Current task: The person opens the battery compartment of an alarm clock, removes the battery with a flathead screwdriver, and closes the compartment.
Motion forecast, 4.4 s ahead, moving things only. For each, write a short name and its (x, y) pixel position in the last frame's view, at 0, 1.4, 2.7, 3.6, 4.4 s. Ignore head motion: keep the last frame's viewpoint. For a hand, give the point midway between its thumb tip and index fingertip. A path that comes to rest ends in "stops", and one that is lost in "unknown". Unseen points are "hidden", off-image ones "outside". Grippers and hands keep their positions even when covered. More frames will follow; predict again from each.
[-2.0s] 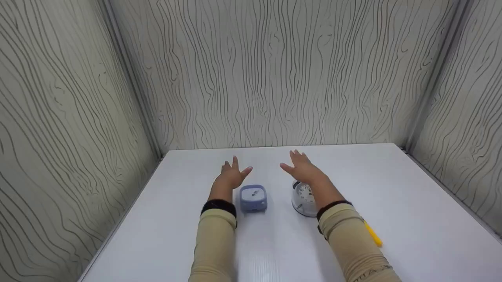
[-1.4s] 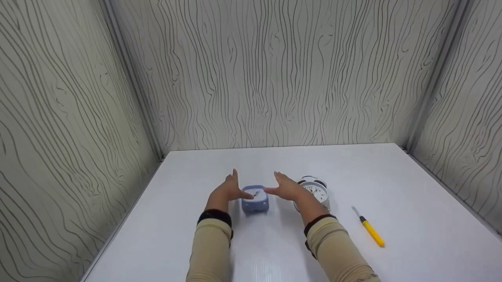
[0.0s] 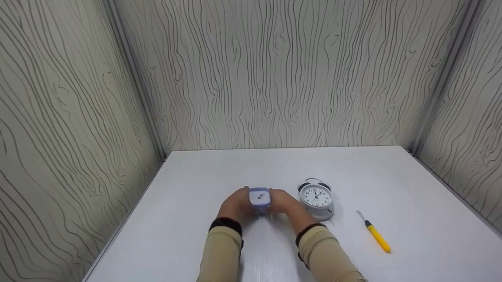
small blue alarm clock: (260, 200) (281, 193) (295, 200) (293, 201) (293, 191)
left hand: (261, 206) (282, 202) (293, 208) (296, 210) (297, 203)
right hand: (269, 208) (287, 202) (305, 207) (302, 206) (301, 196)

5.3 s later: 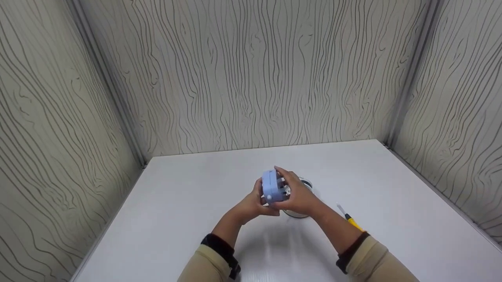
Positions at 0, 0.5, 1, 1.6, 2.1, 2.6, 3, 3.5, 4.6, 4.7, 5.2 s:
small blue alarm clock: (272, 187) (273, 193) (271, 199) (266, 217) (265, 222) (266, 224) (268, 224) stops
left hand: (279, 199) (277, 197) (280, 205) (274, 224) (271, 228) stops
right hand: (278, 192) (278, 199) (277, 206) (272, 224) (268, 228) (270, 230) (277, 230) (283, 231) (278, 237) stops

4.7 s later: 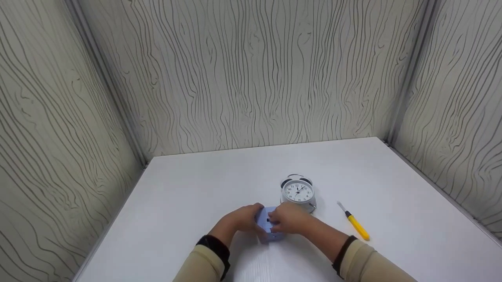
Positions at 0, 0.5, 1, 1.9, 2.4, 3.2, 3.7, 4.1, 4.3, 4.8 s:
blue battery cover: (270, 228) (270, 227) (270, 226) (270, 222) (273, 212) (293, 220) (292, 226) (293, 225) stops
right hand: (280, 235) (279, 235) (278, 235) (279, 226) (282, 218) (303, 222) (304, 232) (304, 233) (304, 229) (317, 207)

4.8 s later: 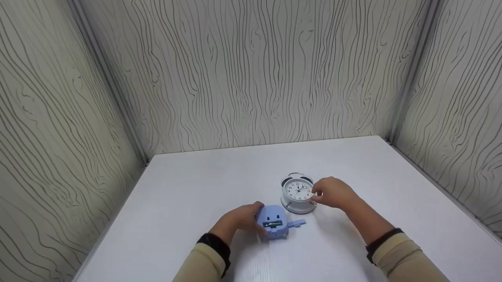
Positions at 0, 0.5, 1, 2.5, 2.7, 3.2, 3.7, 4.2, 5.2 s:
yellow-handled flathead screwdriver: (355, 220) (355, 220) (355, 221) (324, 197) (315, 201) (306, 205) (297, 208) (291, 213) (285, 218)
right hand: (318, 205) (337, 208) (355, 220) (326, 210) (317, 214) (308, 217) (303, 220) (299, 221) (292, 219)

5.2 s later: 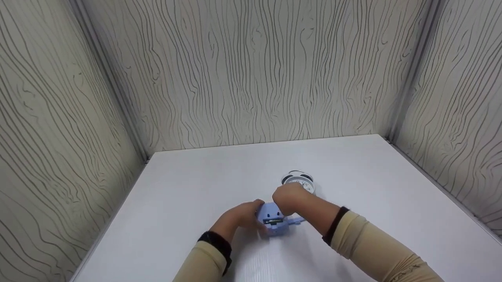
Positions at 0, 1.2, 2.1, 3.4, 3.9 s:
yellow-handled flathead screwdriver: (285, 215) (299, 210) (303, 216) (299, 218) (299, 214)
right hand: (292, 216) (303, 221) (305, 225) (298, 225) (298, 222)

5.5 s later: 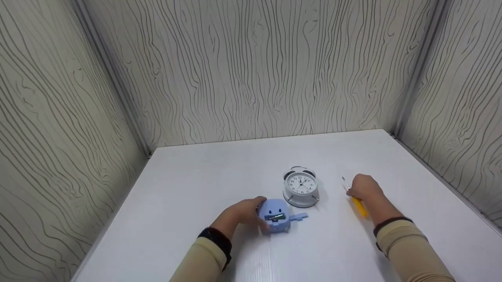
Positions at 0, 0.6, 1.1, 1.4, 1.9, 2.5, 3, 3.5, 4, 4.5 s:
dark green battery: (275, 217) (275, 217) (275, 217) (275, 217) (275, 217) (275, 217) (275, 216) (275, 217) (274, 216) (286, 202)
right hand: (357, 202) (355, 206) (352, 200) (348, 193) (316, 189) (288, 210) (285, 224) (287, 225) (287, 222) (294, 212)

